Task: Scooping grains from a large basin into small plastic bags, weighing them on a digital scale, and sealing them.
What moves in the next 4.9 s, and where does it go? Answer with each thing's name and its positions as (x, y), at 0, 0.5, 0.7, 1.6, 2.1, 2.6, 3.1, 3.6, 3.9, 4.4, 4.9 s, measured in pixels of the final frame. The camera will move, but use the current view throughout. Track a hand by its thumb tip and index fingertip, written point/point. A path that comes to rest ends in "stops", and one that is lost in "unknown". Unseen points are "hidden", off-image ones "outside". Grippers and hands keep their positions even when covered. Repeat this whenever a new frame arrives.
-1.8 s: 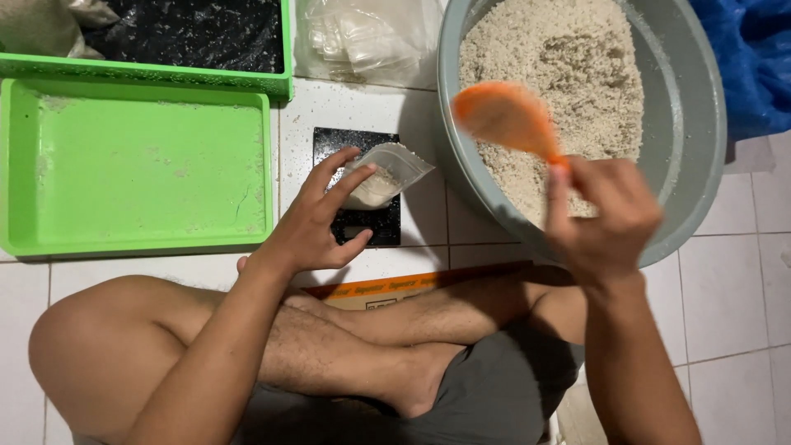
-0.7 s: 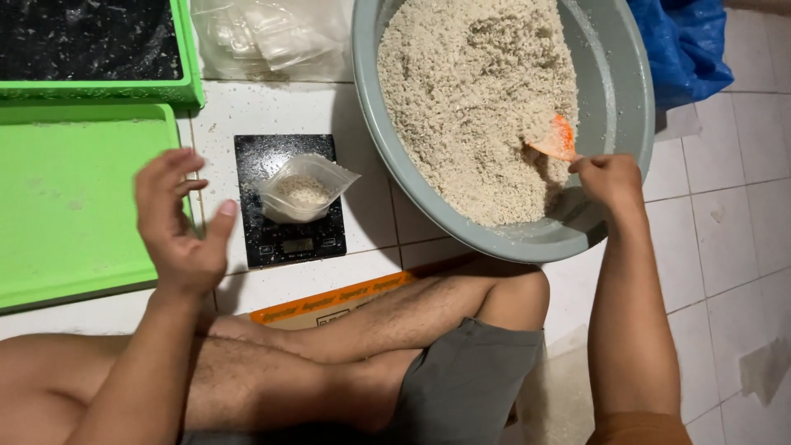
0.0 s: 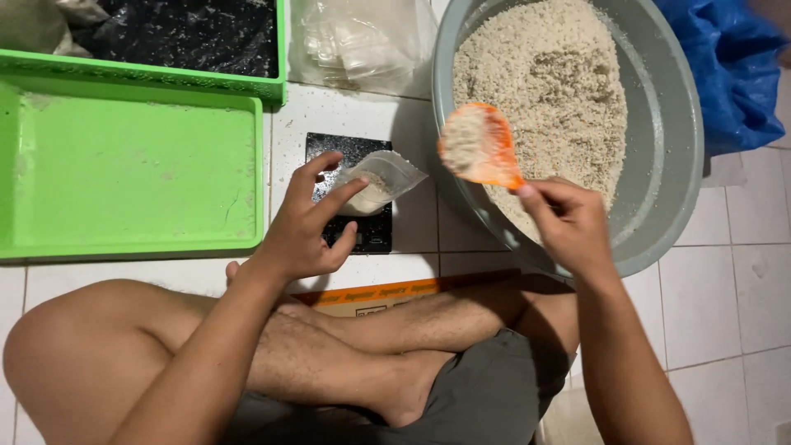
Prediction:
orange plastic scoop: (484, 151) (421, 165) (415, 174) (610, 191) (596, 195) (618, 182) (584, 163) (613, 175) (594, 183) (548, 160) (431, 152)
left hand: (352, 219)/(367, 178) (356, 223)/(371, 182) (358, 224)/(374, 183) (261, 153)/(238, 130) (271, 151)/(248, 128) (269, 155)/(247, 136) (268, 159)/(245, 140) (304, 165)/(298, 144) (312, 172)/(306, 147) (349, 207)/(358, 165) (353, 219)/(367, 173)
right hand: (522, 191)/(513, 191) (472, 189)/(474, 187) (469, 198)/(471, 193) (632, 229)/(641, 227) (621, 231)/(629, 231) (643, 213)/(642, 212) (610, 190)/(618, 191) (639, 217)/(642, 214) (622, 221)/(624, 222) (579, 207)/(578, 196) (477, 184)/(477, 172)

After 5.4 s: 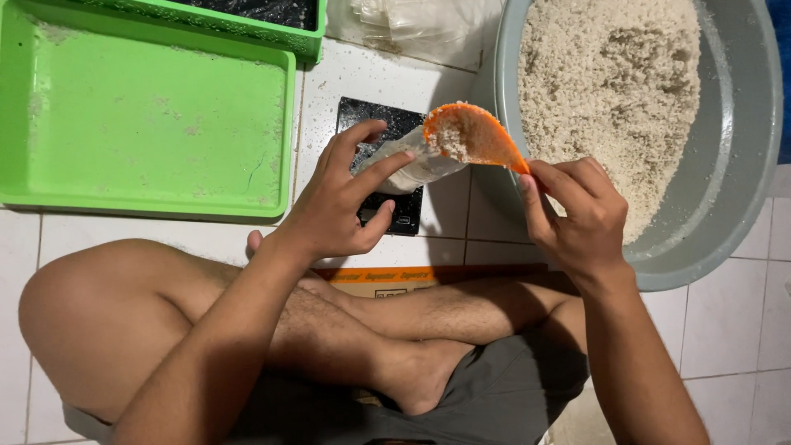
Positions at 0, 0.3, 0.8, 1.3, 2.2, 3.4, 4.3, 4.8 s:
orange plastic scoop: (477, 138) (485, 134) (477, 149) (718, 135) (658, 155) (492, 139) (710, 155) (681, 160)
small clear zip bag of grains: (408, 163) (414, 161) (417, 161) (418, 161) (418, 161) (416, 160) (429, 165) (432, 186)
left hand: (385, 206)/(410, 155) (384, 205)/(412, 155) (388, 205)/(413, 156) (393, 211)/(399, 136) (376, 181)/(357, 119) (399, 209)/(416, 152) (397, 194)/(412, 157) (402, 207)/(419, 179)
right hand: (528, 175)/(527, 162) (537, 174)/(538, 162) (536, 174)/(534, 172) (729, 194)/(733, 193) (681, 198)/(679, 202) (545, 174)/(546, 168) (708, 212)/(705, 207) (685, 214)/(686, 209)

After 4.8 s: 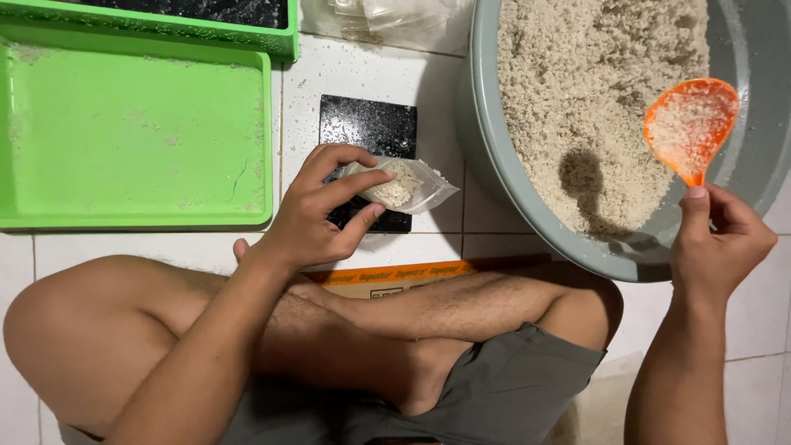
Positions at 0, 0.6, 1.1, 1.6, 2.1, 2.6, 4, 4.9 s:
orange plastic scoop: (691, 133) (682, 135) (677, 139) (602, 184) stops
small clear zip bag of grains: (405, 185) (403, 164) (401, 167) (403, 176) (392, 175) (400, 181) (401, 179) (401, 186)
left hand: (376, 210)/(388, 180) (377, 204)/(389, 172) (356, 169)/(364, 141) (354, 171)/(366, 141) (345, 170)/(350, 131) (355, 183)/(373, 154) (359, 184)/(379, 164) (350, 184)/(369, 158)
right hand: (699, 193)/(701, 186) (691, 193)/(695, 187) (688, 194)/(695, 188) (532, 249)/(547, 228) (455, 176)/(449, 173) (449, 189)/(447, 177) (410, 202)/(428, 179) (422, 198)/(423, 187)

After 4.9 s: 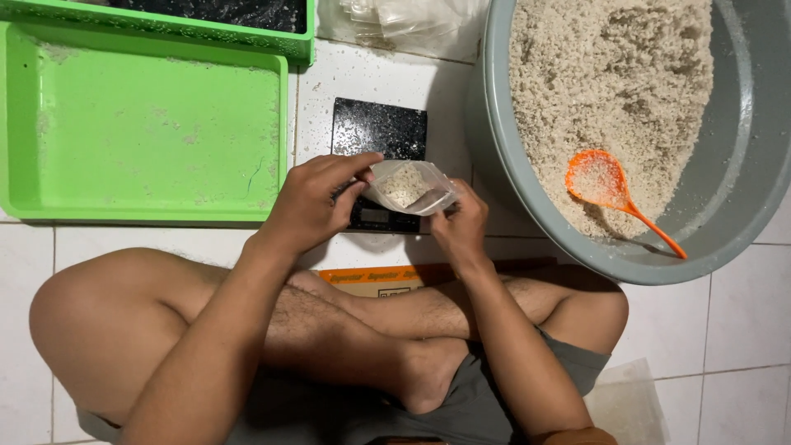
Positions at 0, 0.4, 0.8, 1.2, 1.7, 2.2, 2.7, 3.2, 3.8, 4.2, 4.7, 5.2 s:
orange plastic scoop: (608, 189) (608, 189) (608, 189) (608, 189) (608, 189) (608, 189) (607, 181) (607, 177) (622, 173) (630, 154) (640, 148) (521, 154)
small clear zip bag of grains: (409, 187) (407, 182) (406, 185) (408, 183) (408, 178) stops
right hand: (429, 199)/(430, 189) (428, 188)/(432, 188) (425, 195)/(432, 181) (426, 189)/(428, 183) (430, 191)/(432, 176) (548, 271)/(557, 224) (654, 211)/(669, 191) (640, 201)/(643, 206) (654, 203)/(659, 202) (653, 187)/(656, 189) (667, 186)/(667, 188) (571, 200)/(560, 186)

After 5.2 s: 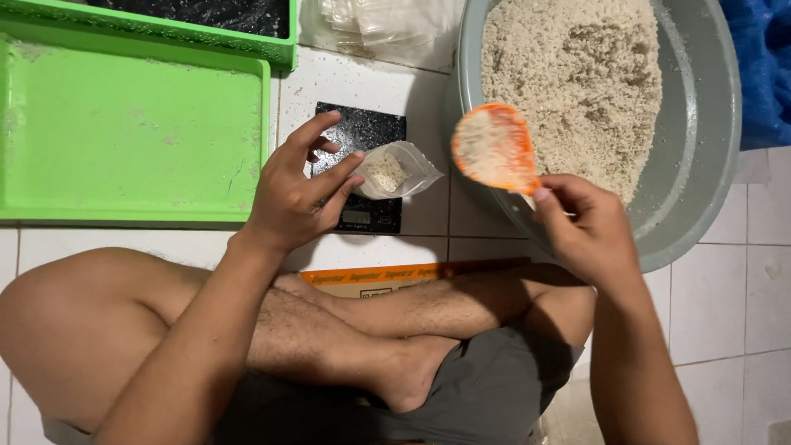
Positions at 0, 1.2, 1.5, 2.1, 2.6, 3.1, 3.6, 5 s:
orange plastic scoop: (498, 153) (549, 137) (631, 143) (586, 159) (617, 150) (466, 156) (455, 155) (467, 153)
right hand: (543, 195)/(533, 182) (579, 189)/(584, 169) (650, 191)/(656, 184) (606, 189)/(608, 185) (645, 198)/(641, 189) (504, 202)/(505, 183) (496, 196)/(495, 178) (502, 199)/(506, 180)

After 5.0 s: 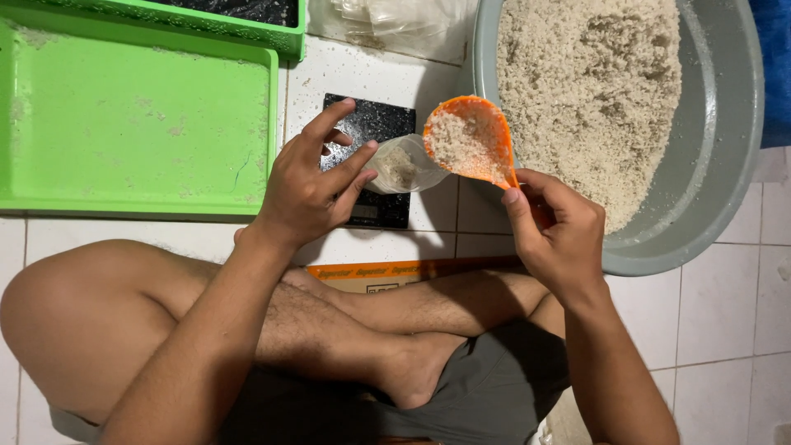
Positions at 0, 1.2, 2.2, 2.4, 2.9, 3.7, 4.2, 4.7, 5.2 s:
orange plastic scoop: (476, 146) (599, 170) stops
small clear zip bag of grains: (404, 164) (396, 163) (392, 173) (396, 168) (398, 175) (396, 170) (396, 171) (396, 188) (392, 179)
left hand: (371, 168)/(378, 146) (361, 155)/(364, 153) (358, 163)/(362, 159) (365, 173)/(361, 156) (358, 163)/(360, 166) (375, 199)/(367, 149) (377, 207)/(368, 153) (384, 219)/(392, 150) (388, 202)/(390, 168)
right hand: (512, 194)/(516, 175) (437, 176)/(438, 164) (439, 180)/(437, 173) (433, 186)/(439, 172) (433, 185)/(437, 180) (425, 203)/(436, 169) (421, 207)/(435, 170) (399, 222)/(413, 166) (402, 205)/(411, 181)

